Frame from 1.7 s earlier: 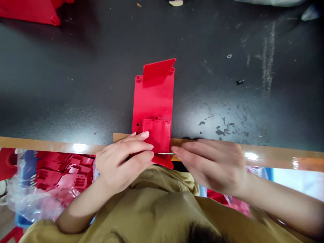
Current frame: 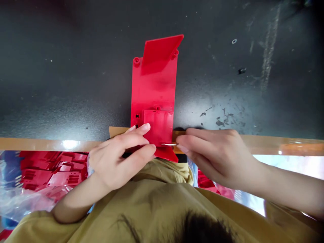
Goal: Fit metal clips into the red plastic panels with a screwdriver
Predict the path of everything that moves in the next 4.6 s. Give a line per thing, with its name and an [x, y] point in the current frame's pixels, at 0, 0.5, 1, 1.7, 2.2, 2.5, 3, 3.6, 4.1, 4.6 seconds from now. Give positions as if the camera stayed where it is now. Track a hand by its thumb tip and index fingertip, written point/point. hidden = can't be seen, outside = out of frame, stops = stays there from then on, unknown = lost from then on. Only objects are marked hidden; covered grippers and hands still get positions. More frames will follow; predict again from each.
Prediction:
red plastic panel: hidden hidden [154, 106] [155, 103] [156, 99] [151, 96] [125, 79] [149, 89] [155, 95] [154, 95]
small screwdriver: [180, 145] [180, 147] [179, 149] [179, 150] [178, 149] [226, 103] [229, 109] [187, 146] [181, 142] [180, 143]
right hand: [187, 143]/[184, 150] [186, 148]/[195, 159] [185, 149]/[197, 162] [175, 151]/[193, 166] [174, 148]/[195, 167] [229, 105]/[213, 97] [243, 121]/[218, 105] [181, 146]/[179, 145] [178, 141]/[183, 145] [179, 142]/[199, 151]

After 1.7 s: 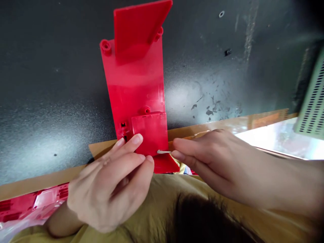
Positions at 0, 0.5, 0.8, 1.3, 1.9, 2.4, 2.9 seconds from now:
red plastic panel: [139, 95] [138, 91] [139, 97] [155, 116] [144, 118] [139, 109] [139, 108]
small screwdriver: [176, 153] [176, 152] [217, 93] [223, 101] [185, 149] [177, 143] [177, 146]
left hand: [142, 168]/[153, 165] [140, 162]/[153, 158] [144, 155]/[154, 145] [150, 158]/[161, 151] [154, 159]/[149, 149] [150, 159]/[147, 146] [150, 158]/[149, 146]
right hand: [173, 156]/[192, 166] [172, 154]/[194, 168] [222, 96]/[202, 86] [237, 112]/[210, 96] [180, 152]/[175, 148] [175, 145]/[179, 144] [176, 145]/[196, 149]

